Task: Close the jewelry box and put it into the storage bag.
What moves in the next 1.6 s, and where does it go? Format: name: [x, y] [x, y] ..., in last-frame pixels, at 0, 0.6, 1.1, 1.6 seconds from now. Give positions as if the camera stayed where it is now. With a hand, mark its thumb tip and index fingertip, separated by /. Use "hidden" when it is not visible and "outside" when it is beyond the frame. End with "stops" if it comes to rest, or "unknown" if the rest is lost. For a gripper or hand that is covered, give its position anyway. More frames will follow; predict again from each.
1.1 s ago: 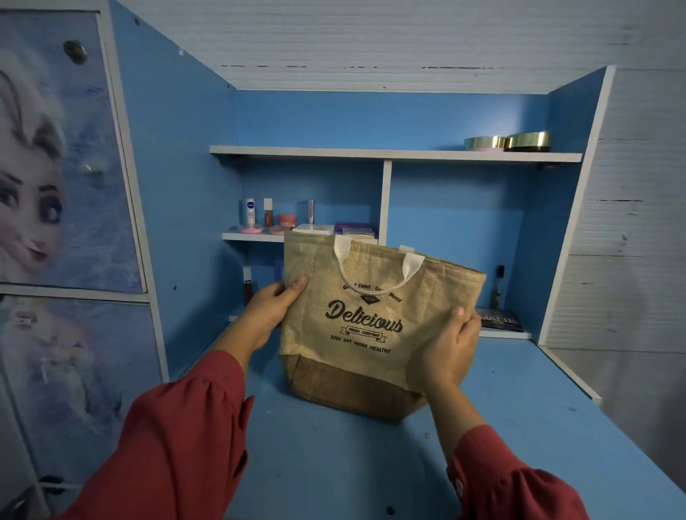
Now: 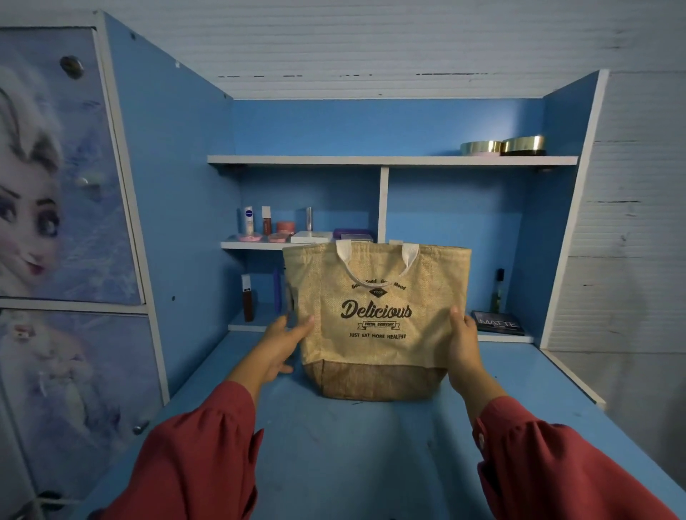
left hand: [315, 315]/[287, 315] [328, 345]/[310, 319] [328, 354]/[304, 325] [328, 353]/[293, 336]
right hand: [455, 306]/[456, 307] [461, 309]/[456, 311] [456, 315]/[458, 315] [444, 329]/[458, 329]

